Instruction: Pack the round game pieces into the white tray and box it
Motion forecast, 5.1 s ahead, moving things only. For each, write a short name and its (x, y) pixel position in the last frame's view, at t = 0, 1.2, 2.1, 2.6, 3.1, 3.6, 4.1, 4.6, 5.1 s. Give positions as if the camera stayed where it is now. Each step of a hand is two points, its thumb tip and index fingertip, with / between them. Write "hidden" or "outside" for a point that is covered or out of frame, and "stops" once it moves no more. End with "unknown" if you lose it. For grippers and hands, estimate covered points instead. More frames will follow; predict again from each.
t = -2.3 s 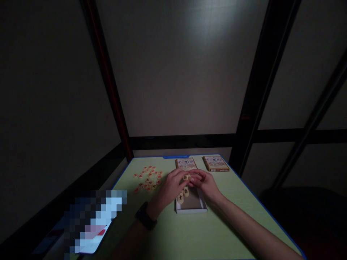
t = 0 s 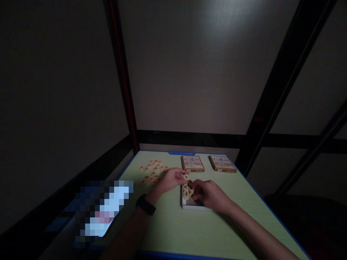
round wooden game piece: (186, 176) (190, 183) hidden hidden hidden hidden hidden hidden hidden
round wooden game piece: hidden hidden hidden hidden (189, 185) (195, 188) (197, 187) (188, 197) (188, 201)
left hand: (188, 183)/(188, 175) (189, 203)/(197, 182) (155, 175)/(159, 175) (158, 179)/(159, 180) (187, 187)/(186, 186) (184, 190)/(184, 188) (189, 199)/(184, 196) (178, 196)/(172, 196) (178, 207)/(174, 208)
right hand: (196, 197)/(192, 191) (197, 200)/(192, 198) (194, 191)/(189, 190) (194, 184)/(194, 190) (191, 182)/(193, 184) (194, 188)/(194, 182) (196, 191)/(194, 188) (193, 201)/(187, 201) (198, 207)/(189, 205)

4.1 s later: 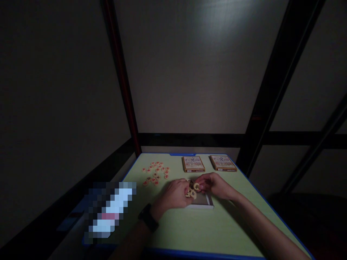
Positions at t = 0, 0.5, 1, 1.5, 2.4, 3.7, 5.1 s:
round wooden game piece: (197, 186) (189, 197) (189, 200) (189, 201) hidden hidden hidden
left hand: (191, 198)/(186, 195) (179, 196)/(174, 196) (180, 206)/(176, 207) (180, 207)/(177, 208) (181, 206)/(180, 209) (162, 177)/(159, 176) (187, 205)/(186, 195)
right hand: (196, 190)/(195, 187) (194, 200)/(189, 200) (200, 206)/(190, 205) (198, 204)/(189, 203) (195, 203)/(191, 209) (195, 190)/(190, 191) (188, 195)/(192, 194)

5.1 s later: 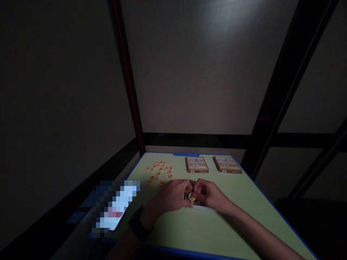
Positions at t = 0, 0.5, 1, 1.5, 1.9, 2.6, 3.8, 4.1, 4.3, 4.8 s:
round wooden game piece: hidden hidden hidden hidden hidden hidden (197, 176) (200, 178) (201, 199) (199, 201)
left hand: (190, 205)/(189, 195) (191, 215)/(184, 211) (191, 215)/(183, 211) (154, 175)/(154, 176) (151, 177)/(154, 177) (158, 172)/(160, 173) (198, 181)/(196, 175) (193, 179)/(192, 173) (191, 180)/(191, 175) (193, 183)/(194, 179)
right hand: (191, 195)/(195, 194) (196, 200)/(194, 205) (194, 200)/(192, 207) (195, 193)/(193, 199) (196, 192)/(194, 198) (196, 192)/(195, 198) (198, 178)/(196, 175) (200, 179)/(201, 176) (202, 199)/(202, 199) (205, 201)/(199, 200)

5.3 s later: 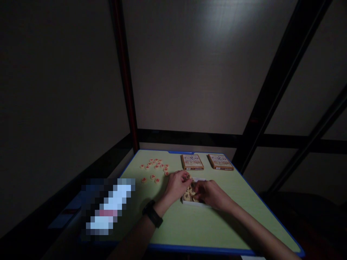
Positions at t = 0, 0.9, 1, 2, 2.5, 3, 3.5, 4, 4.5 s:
round wooden game piece: hidden (194, 184) (196, 193) (193, 192) hidden hidden hidden hidden hidden
left hand: (190, 180)/(190, 177) (193, 187)/(193, 182) (185, 183)/(185, 185) (186, 188)/(180, 203) (154, 170)/(153, 172) (158, 175)/(159, 177) (176, 188)/(175, 190) stops
right hand: (200, 197)/(196, 195) (193, 185)/(197, 183) (196, 194)/(198, 192) (203, 182)/(202, 186) (188, 170)/(183, 171) (162, 166)/(161, 165) (170, 163)/(165, 164) (153, 160)/(152, 162) (151, 164)/(148, 158)

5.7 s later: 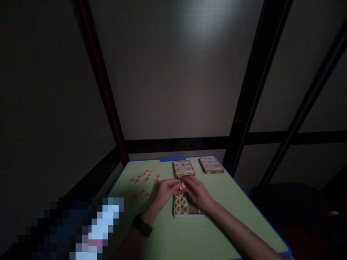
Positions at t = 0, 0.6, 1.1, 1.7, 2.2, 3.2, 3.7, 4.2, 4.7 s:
round wooden game piece with red character: (183, 185) (185, 183) (185, 182) (187, 186) (189, 190) stops
left hand: (182, 184)/(181, 182) (181, 183)/(180, 179) (180, 185)/(183, 177) (175, 188)/(181, 187) (175, 188)/(181, 186) (172, 183)/(178, 182) (130, 197)/(138, 192) (136, 194)/(140, 191) (147, 192)/(149, 187)
right hand: (182, 188)/(179, 181) (184, 187)/(182, 183) (186, 185)/(183, 183) (188, 190)/(187, 192) (190, 191)/(189, 189) (195, 194)/(186, 186) (194, 189)/(186, 180) stops

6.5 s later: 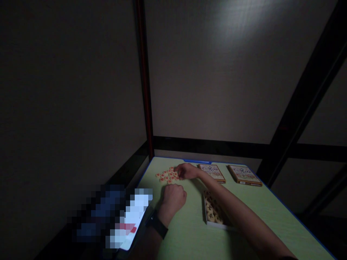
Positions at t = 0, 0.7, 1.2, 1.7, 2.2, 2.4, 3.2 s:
round wooden game piece with red character: hidden hidden hidden (177, 173) (181, 174) (184, 174) (181, 176)
left hand: (182, 191)/(180, 193) (183, 191)/(181, 193) (176, 181)/(171, 174) (176, 183)/(172, 176) (178, 184)/(175, 180) (179, 184)/(176, 180) (180, 190)/(178, 191)
right hand: (182, 179)/(175, 173) (179, 173)/(174, 173) (173, 169)/(169, 170) (180, 173)/(175, 175) (191, 174)/(182, 175) (194, 171)/(185, 172) (184, 180)/(182, 180)

